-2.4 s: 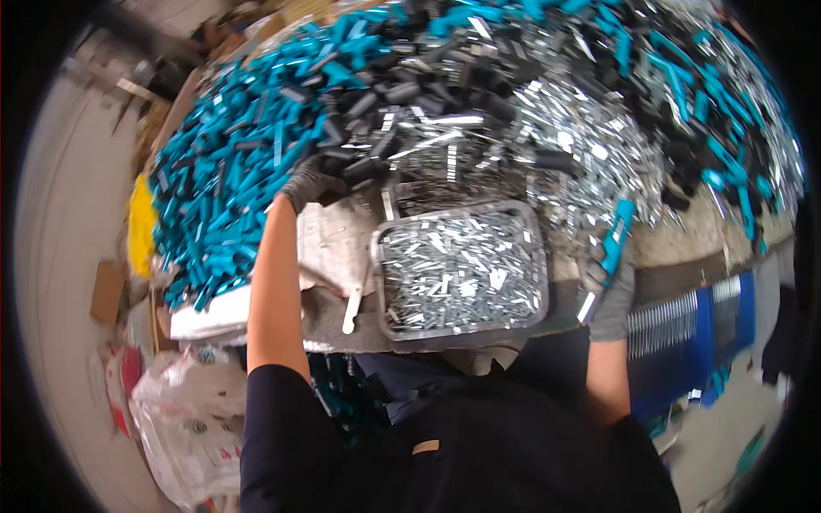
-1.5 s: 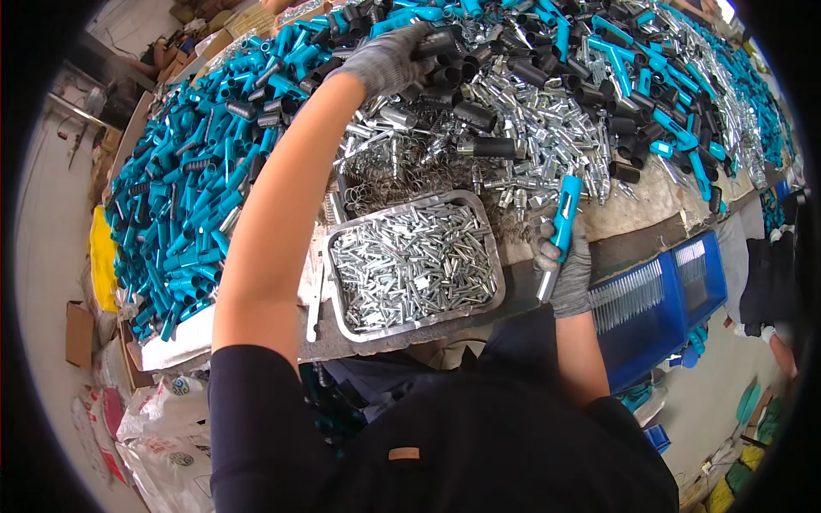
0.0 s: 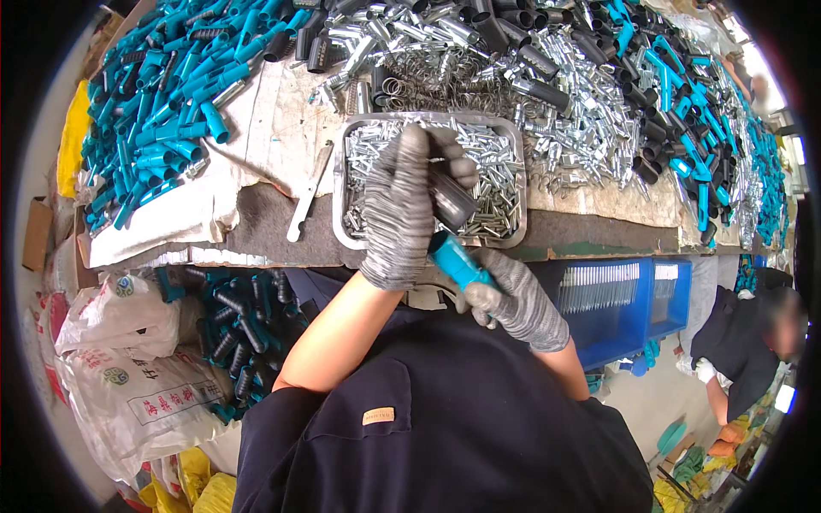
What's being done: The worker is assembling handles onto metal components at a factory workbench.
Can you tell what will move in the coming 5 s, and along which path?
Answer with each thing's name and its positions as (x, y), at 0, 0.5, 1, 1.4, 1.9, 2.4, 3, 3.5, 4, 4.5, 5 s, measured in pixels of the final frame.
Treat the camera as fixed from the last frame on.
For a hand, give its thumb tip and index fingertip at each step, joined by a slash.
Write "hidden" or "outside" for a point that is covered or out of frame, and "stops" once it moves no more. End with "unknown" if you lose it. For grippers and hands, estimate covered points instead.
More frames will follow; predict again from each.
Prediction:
teal barrel with metal tube: (462, 267) (488, 223) (507, 234) (496, 230) (485, 227) (481, 224) (505, 237) (485, 202) (502, 235) (504, 242) (516, 267)
black ribbed grip sleeve: (450, 201) (470, 149) (506, 189) (496, 184) (480, 182) (481, 200) (512, 206) (481, 179) (484, 209) (486, 209) (504, 212)
teal pistol-grip handle: hidden hidden hidden hidden hidden hidden (175, 46) (199, 30) (399, 96) (461, 120) (499, 40)
left hand: (416, 129)/(449, 137) (474, 159)/(478, 142) (506, 191)/(490, 141) (355, 94)/(344, 77) (343, 54)/(343, 43) (462, 161)/(468, 151) (188, 37)/(172, 51) (210, 33)/(198, 25) (370, 90)/(380, 71) (497, 118)/(466, 67) outside
right hand: (474, 284)/(458, 258) (491, 236)/(481, 232) (514, 213)/(496, 171) (494, 189)/(470, 184) (483, 195)/(461, 196) (469, 222)/(477, 189) (504, 214)/(495, 205) (458, 208)/(482, 169) (469, 235)/(483, 205) (478, 232)/(469, 202) (557, 214)/(451, 235)

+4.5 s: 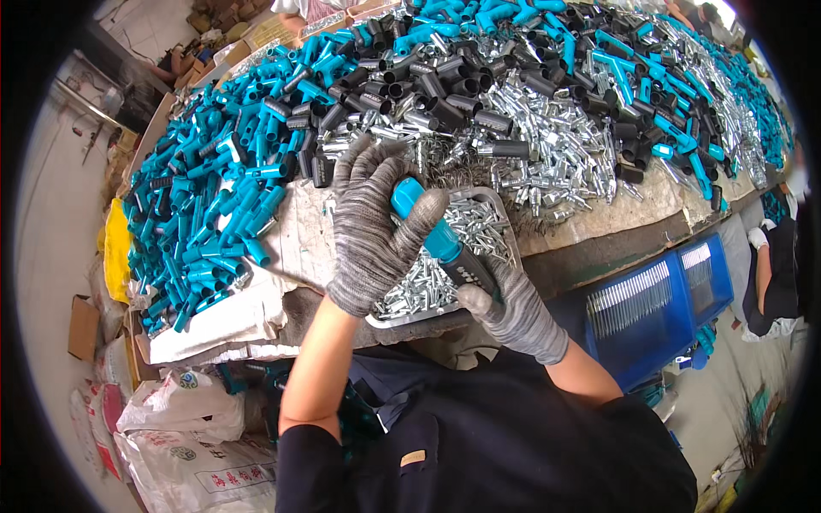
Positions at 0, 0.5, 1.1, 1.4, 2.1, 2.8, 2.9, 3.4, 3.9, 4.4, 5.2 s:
teal barrel with metal tube: (490, 292) (493, 311) (467, 348) (476, 329) (504, 270) (493, 271) (502, 275) (464, 287) (466, 301) (405, 289) (418, 312)
black ribbed grip sleeve: (468, 271) (471, 271) (440, 323) (443, 297) (484, 229) (486, 218) (495, 220) (448, 242) (453, 249) (393, 230) (435, 259)
teal pistol-grip handle: (418, 212) (372, 186) (378, 251) (379, 227) (426, 167) (460, 138) (470, 141) (416, 178) (428, 171) (378, 160) (447, 177)
flat metal blade tool: (336, 283) (336, 283) (336, 283) (336, 283) (336, 283) (336, 283) (336, 283) (404, 260) (482, 300) (494, 247) (415, 294)
left hand: (444, 201)/(411, 168) (250, 170)/(381, 138) (404, 136)/(423, 143) (386, 125)/(427, 136) (390, 113)/(412, 118) (331, 215)/(321, 208) (332, 267)/(317, 277) (398, 288)/(396, 278) (462, 279)/(466, 262) (384, 265)/(412, 244) (436, 309)/(416, 265)
right hand: (460, 292)/(458, 268) (507, 259)/(442, 299) (450, 340)/(435, 334) (470, 293)/(446, 303) (497, 229)/(466, 256) (482, 237)/(470, 254) (486, 246)/(482, 256) (447, 281)/(441, 261) (483, 252)/(457, 231) (498, 244)/(502, 282) (443, 303)/(445, 304)

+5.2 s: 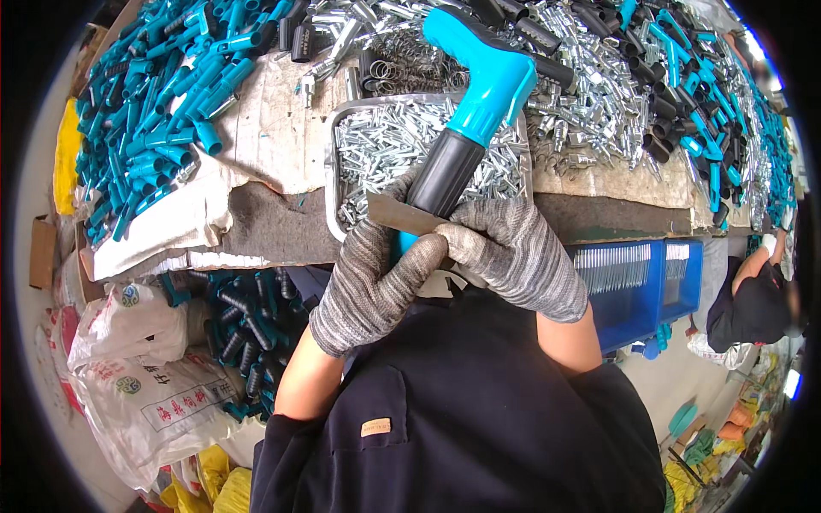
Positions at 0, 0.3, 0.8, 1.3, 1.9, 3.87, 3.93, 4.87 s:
teal barrel with metal tube: (408, 241) (410, 232) (226, 236) (478, 148) (574, 244) (582, 254) (578, 255) (477, 288)
black ribbed grip sleeve: (445, 173) (439, 170) (167, 195) (473, 75) (623, 267) (630, 258) (631, 261) (519, 299)
teal pistol-grip handle: (490, 71) (487, 64) (113, 153) outside (671, 307) (693, 263) (700, 269) (581, 323)
flat metal blade tool: (410, 217) (437, 187) (309, 202) (297, 159) stops
metal hex nozzle fitting: (308, 90) (308, 90) (308, 90) (304, 87) (462, 218) (473, 252) (467, 250) hidden
left hand: (435, 242)/(415, 175) (450, 235)/(418, 184) (179, 227)/(217, 194) (326, 72)/(305, 78) (458, 233)/(453, 204) (489, 273)/(480, 214) (487, 277)/(479, 225) (433, 281)/(450, 270)
right hand: (446, 235)/(443, 234) (462, 216)/(456, 214) (299, 173)/(310, 159) (440, 160)/(447, 165) (524, 241)/(513, 205) (536, 254)/(513, 223) (535, 256)/(512, 225) (572, 280)/(527, 277)

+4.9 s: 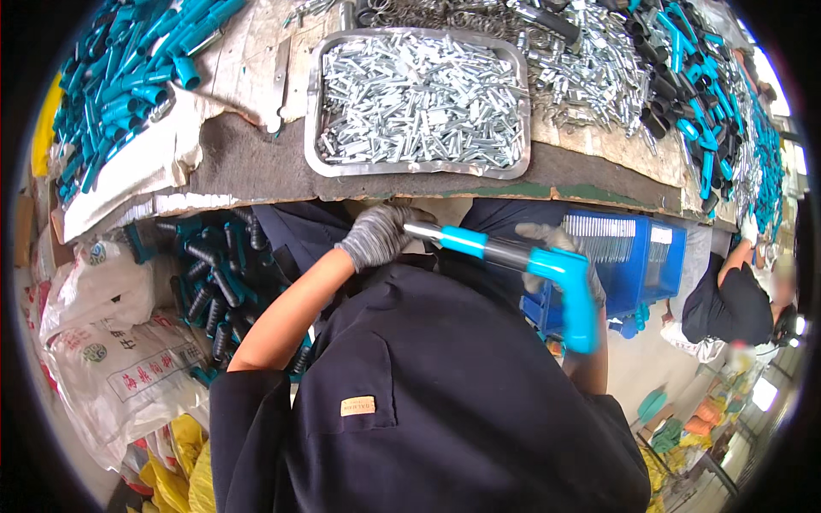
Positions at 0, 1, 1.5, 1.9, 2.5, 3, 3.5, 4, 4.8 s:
teal barrel with metal tube: (462, 240) (409, 215) hidden hidden hidden (218, 375) hidden hidden hidden
black ribbed grip sleeve: (507, 254) hidden hidden hidden hidden (204, 387) hidden hidden hidden
teal pistol-grip handle: (571, 285) hidden hidden hidden hidden (169, 398) hidden hidden hidden
left hand: (413, 232)/(432, 221) (386, 199)/(378, 175) (446, 228)/(443, 203) (447, 235)/(445, 211) (441, 249)/(422, 231) (182, 411)/(189, 386) (234, 359)/(222, 356) (293, 17)/(278, 13) (286, 23)/(273, 18)
right hand: (566, 235)/(516, 231) (406, 226)/(424, 228) (413, 224)/(415, 211) (387, 240)/(377, 222) (423, 190)/(401, 195) (418, 212)/(401, 202) (447, 212)/(438, 200) (553, 194)/(528, 199) (587, 155)/(571, 151)

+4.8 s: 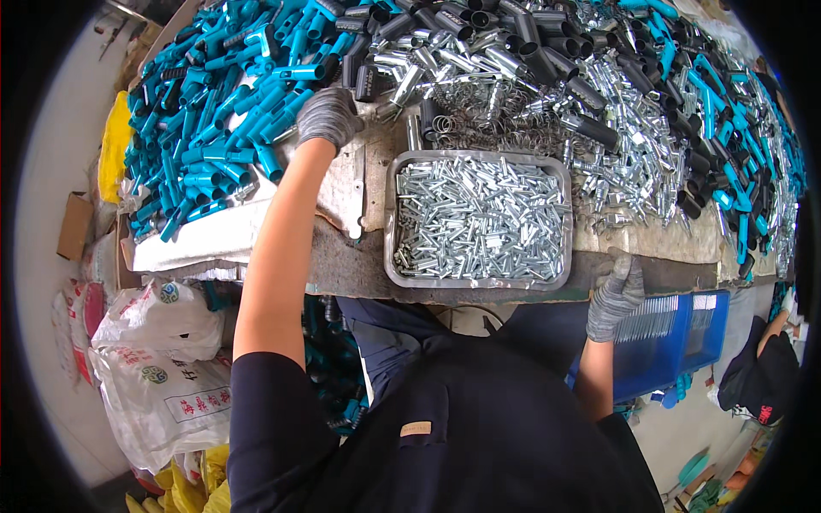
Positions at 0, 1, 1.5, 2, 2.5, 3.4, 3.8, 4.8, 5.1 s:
left hand: (359, 121)/(346, 115) (345, 98)/(340, 89) (369, 87)/(365, 77) (382, 92)/(375, 89) (365, 78)/(366, 65) (389, 77)/(383, 76) (374, 78)/(366, 75) (411, 88)/(399, 57) (458, 23)/(441, 21)

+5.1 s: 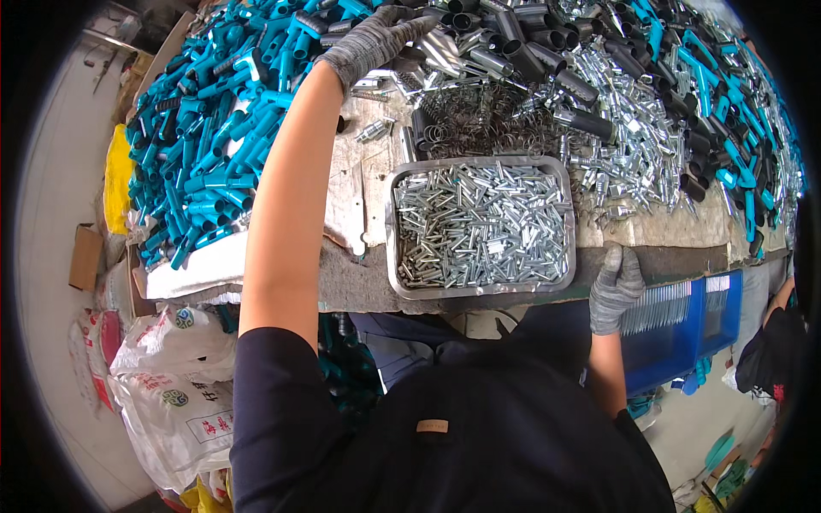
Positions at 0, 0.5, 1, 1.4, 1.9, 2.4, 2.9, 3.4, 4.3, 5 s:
left hand: (431, 28)/(416, 28) (386, 92)/(377, 84) (385, 129)/(383, 116) (372, 108)/(369, 91) (364, 130)/(363, 129) (451, 150)/(437, 130) (346, 169)/(341, 165) (476, 212)/(469, 172) (402, 76)/(381, 54) (417, 95)/(414, 84)
right hand: (616, 246)/(610, 243) (615, 247)/(608, 242) (612, 245)/(607, 243) (608, 245)/(605, 242) (610, 247)/(605, 242) (610, 245)/(606, 243) (611, 245)/(608, 242) (613, 243)/(610, 240) (603, 243)/(603, 243) (599, 242)/(601, 243)

